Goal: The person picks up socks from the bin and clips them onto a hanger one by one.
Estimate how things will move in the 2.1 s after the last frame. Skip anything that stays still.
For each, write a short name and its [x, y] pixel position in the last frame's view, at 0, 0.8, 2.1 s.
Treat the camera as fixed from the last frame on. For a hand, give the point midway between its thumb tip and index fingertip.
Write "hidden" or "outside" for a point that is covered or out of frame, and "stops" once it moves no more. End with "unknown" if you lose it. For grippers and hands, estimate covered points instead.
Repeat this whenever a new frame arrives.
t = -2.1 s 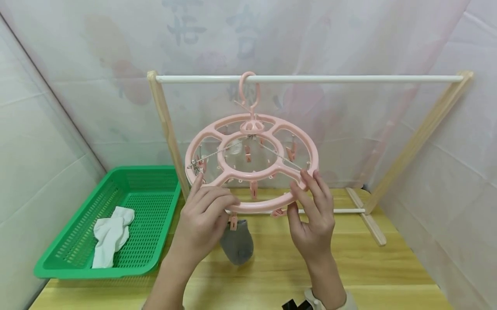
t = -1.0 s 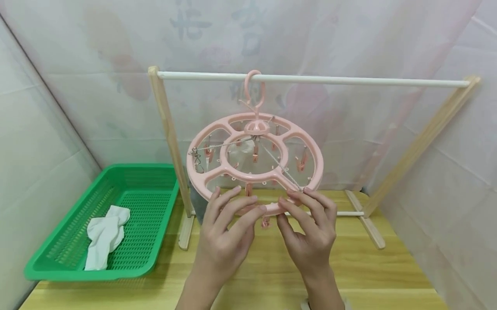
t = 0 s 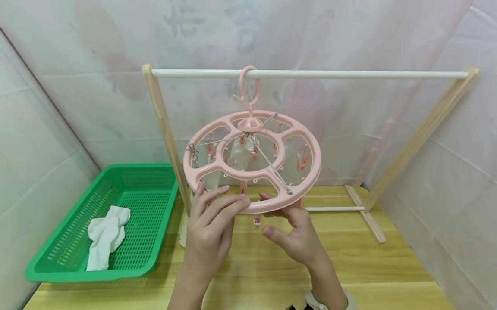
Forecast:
left hand: [248, 206] [248, 205] [202, 206]
right hand: [269, 213] [259, 226] [265, 221]

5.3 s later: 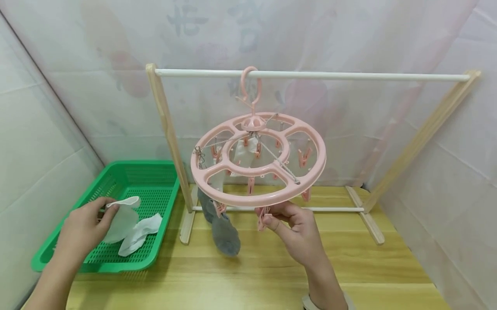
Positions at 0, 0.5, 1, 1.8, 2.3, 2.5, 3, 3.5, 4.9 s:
white sock: [121, 220] [144, 215] [184, 241] [220, 255] [235, 253] [236, 253] [232, 251] [234, 252] [228, 251]
left hand: [122, 207] [141, 201] [187, 220] [235, 228] [256, 233] [257, 234] [254, 229] stops
right hand: [270, 217] [272, 215] [276, 212] [278, 210] [278, 211] [278, 211] [277, 211] [273, 212] [267, 211]

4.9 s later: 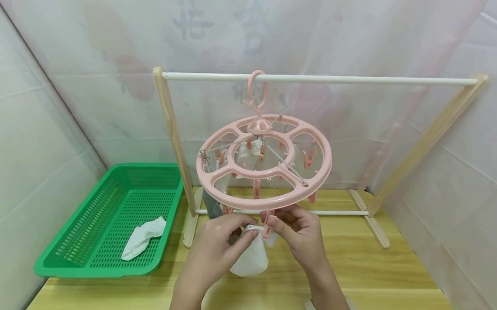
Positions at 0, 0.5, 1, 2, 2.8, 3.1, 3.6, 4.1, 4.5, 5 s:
left hand: [265, 231] [263, 220] [265, 211] [245, 212] [260, 219] [266, 222] [268, 215] [262, 213] [256, 210] [254, 209]
right hand: [276, 215] [269, 220] [264, 225] [316, 196] [298, 204] [291, 208] [282, 210] [295, 213] [299, 208] [270, 215]

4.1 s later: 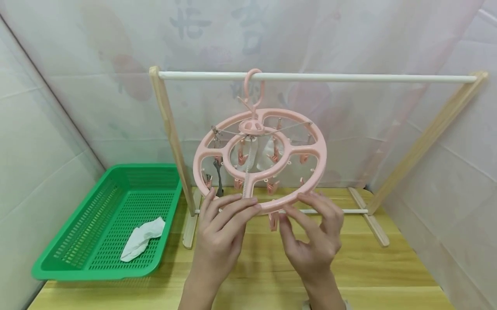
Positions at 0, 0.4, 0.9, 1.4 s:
left hand: [262, 211] [255, 209] [253, 208] [239, 214]
right hand: [295, 212] [299, 206] [270, 214] [274, 217]

